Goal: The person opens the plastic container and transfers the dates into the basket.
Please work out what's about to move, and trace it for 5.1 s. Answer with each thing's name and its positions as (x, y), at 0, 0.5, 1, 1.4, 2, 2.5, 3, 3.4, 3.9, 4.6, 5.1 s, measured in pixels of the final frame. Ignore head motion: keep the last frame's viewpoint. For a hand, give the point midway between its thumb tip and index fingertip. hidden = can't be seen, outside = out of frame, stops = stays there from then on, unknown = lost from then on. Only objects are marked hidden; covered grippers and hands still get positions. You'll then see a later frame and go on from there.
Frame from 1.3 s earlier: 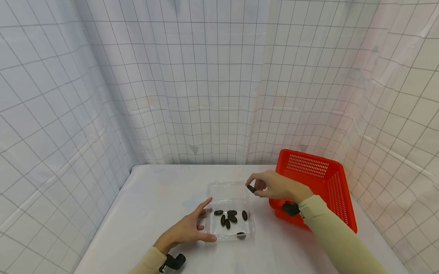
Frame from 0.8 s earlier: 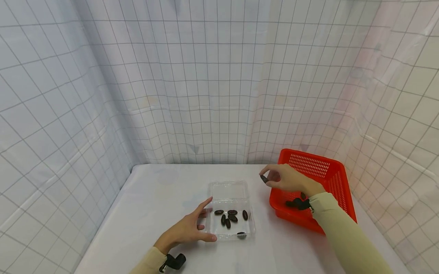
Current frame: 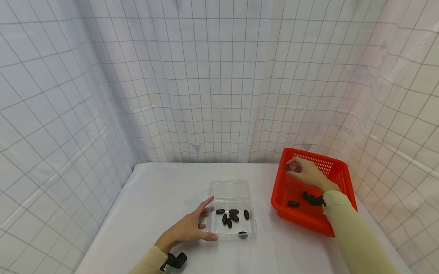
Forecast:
dark brown date: (288, 167) (292, 172) (289, 181) stops
right hand: (280, 169) (285, 173) (285, 173) (283, 169) (272, 166) (250, 178) (230, 199) (224, 216) (222, 219) (217, 228) (217, 227)

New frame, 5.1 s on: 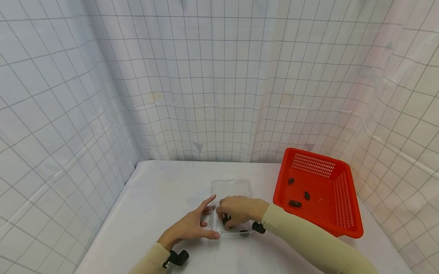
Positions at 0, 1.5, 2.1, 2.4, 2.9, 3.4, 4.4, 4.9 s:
dark brown date: (226, 218) (229, 216) (239, 204) (247, 196) (259, 188) (273, 181) (289, 178) (292, 179)
right hand: (218, 225) (221, 219) (229, 208) (236, 200) (249, 192) (263, 184) (279, 181) (283, 181)

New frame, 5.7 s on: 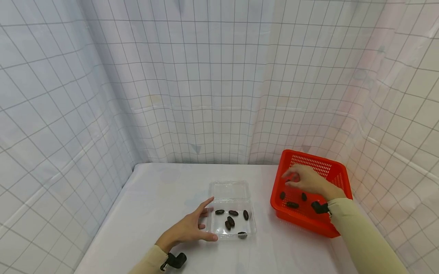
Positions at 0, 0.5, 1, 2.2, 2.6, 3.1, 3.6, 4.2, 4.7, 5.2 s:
dark brown date: (231, 221) (231, 221) (231, 221) (231, 221) (231, 220) (232, 221) (234, 218) (245, 210) (258, 200) (271, 191)
right hand: (277, 182) (267, 185) (250, 197) (223, 227) (223, 226) (223, 226) (226, 223) (237, 214) (249, 204) (262, 194)

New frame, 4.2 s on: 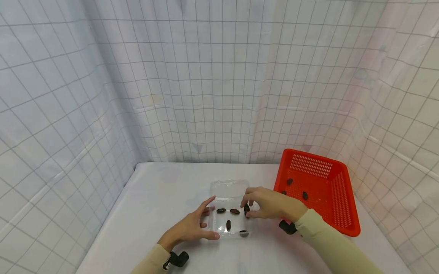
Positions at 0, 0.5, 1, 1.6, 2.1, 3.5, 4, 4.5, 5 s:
dark brown date: (246, 209) (259, 199) (271, 190) (285, 182) (290, 180) (290, 197) stops
right hand: (238, 212) (250, 203) (263, 193) (276, 186) (282, 182) (280, 182) (270, 182) (253, 187) (231, 203)

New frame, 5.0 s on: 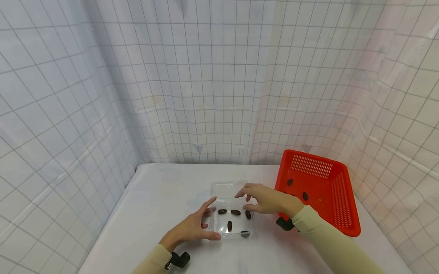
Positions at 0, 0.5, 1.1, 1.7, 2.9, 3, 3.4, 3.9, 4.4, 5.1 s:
dark brown date: (222, 212) (222, 212) (220, 216) (218, 224) (223, 218) (225, 216) (228, 214) (234, 210) (240, 205) (254, 200)
right hand: (232, 204) (219, 213) (212, 218) (213, 223) (216, 218) (217, 217) (220, 215) (226, 213) (232, 209) (245, 203)

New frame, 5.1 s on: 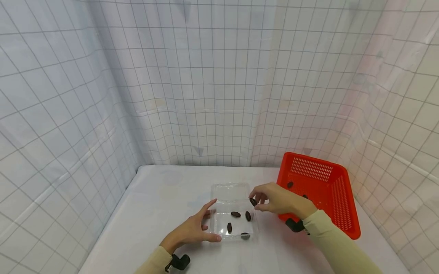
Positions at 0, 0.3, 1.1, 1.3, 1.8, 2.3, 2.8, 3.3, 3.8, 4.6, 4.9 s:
dark brown date: (253, 202) (261, 197) (278, 187) (282, 186) (289, 182) (293, 181) (295, 196) stops
dark brown date: (236, 215) (236, 215) (236, 215) (236, 215) (236, 215) (236, 215) (236, 215) (236, 215) (236, 215) (237, 215) (229, 221)
right hand: (245, 205) (253, 200) (271, 190) (274, 189) (281, 185) (286, 183) (284, 182) (274, 185) (250, 196) (229, 218) (223, 221)

